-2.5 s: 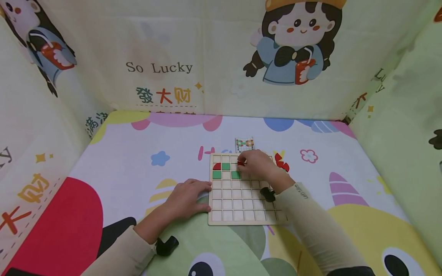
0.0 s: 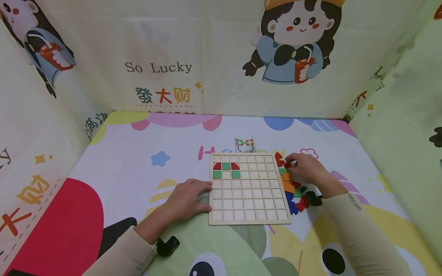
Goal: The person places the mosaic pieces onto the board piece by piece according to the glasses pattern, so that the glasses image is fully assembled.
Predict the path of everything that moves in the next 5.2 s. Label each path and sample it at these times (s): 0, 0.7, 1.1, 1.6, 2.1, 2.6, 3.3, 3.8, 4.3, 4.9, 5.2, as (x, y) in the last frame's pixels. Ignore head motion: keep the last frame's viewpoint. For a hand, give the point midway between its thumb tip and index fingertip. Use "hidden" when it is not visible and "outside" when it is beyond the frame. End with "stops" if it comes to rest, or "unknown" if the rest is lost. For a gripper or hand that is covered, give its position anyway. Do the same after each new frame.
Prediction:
red quarter-circle tile: (287, 166) (290, 167) (290, 168) (290, 170) (289, 168) (284, 164) (243, 175) (237, 181) stops
right hand: (288, 167) (290, 169) (291, 170) (290, 171) (288, 170) (282, 168) (240, 180) (233, 185) (235, 184) (269, 166) (279, 166)

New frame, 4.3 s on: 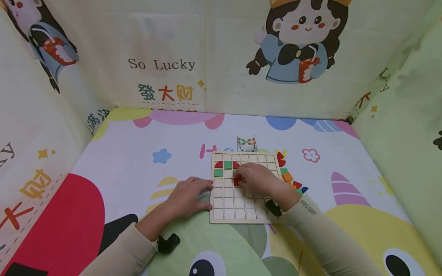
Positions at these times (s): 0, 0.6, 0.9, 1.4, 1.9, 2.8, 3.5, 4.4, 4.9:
red quarter-circle tile: (282, 163) (282, 162) (282, 161) (284, 163) (283, 165) (275, 161) (242, 169) (220, 181) (218, 181)
right hand: (236, 183) (271, 166) (281, 166) (285, 166) (287, 165) (277, 166) (243, 174) (219, 187) (218, 185)

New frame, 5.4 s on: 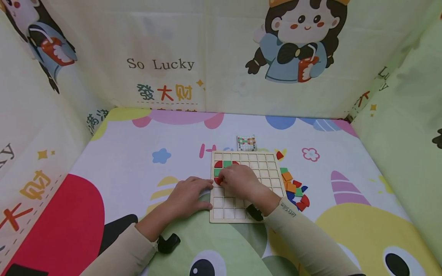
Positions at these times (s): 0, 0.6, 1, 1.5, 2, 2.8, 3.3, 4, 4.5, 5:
green square tile: (284, 170) (284, 170) (284, 170) (284, 170) (284, 170) (284, 170) (284, 171) (283, 168) (283, 168) (261, 171)
right hand: (219, 184) (243, 173) (266, 170) (279, 173) (287, 171) (288, 169) (288, 170) (286, 171) (285, 171) (265, 174)

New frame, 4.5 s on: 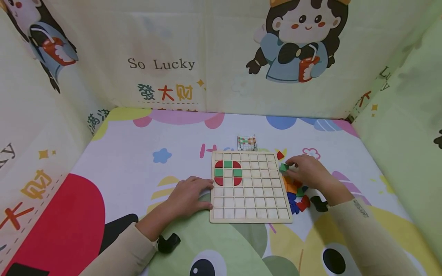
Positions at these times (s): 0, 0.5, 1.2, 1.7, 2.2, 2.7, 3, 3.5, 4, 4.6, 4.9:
green square tile: (284, 168) (262, 171) (237, 178) (230, 180) stops
right hand: (286, 171) (266, 174) (239, 182) (231, 183) (229, 185) (240, 176) (262, 172) (287, 175) (299, 188) stops

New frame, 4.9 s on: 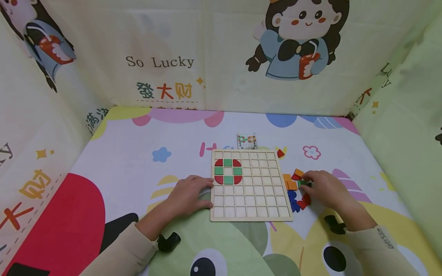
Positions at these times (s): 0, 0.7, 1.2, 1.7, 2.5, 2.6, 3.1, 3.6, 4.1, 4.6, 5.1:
green square tile: (303, 183) (302, 183) (291, 176) (272, 173) (251, 172) (250, 172) stops
right hand: (301, 187) (303, 187) (291, 179) (273, 176) (251, 173) (249, 173) (246, 172) (247, 171) (267, 159) (280, 156) (281, 157)

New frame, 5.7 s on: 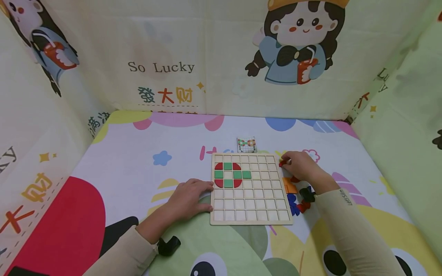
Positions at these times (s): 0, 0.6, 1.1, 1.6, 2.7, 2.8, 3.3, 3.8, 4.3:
red quarter-circle tile: (282, 163) (278, 161) (269, 164) (260, 166) (255, 167) stops
right hand: (283, 164) (279, 164) (269, 166) (259, 167) (254, 169) (254, 170) (276, 165) (288, 174) (288, 176)

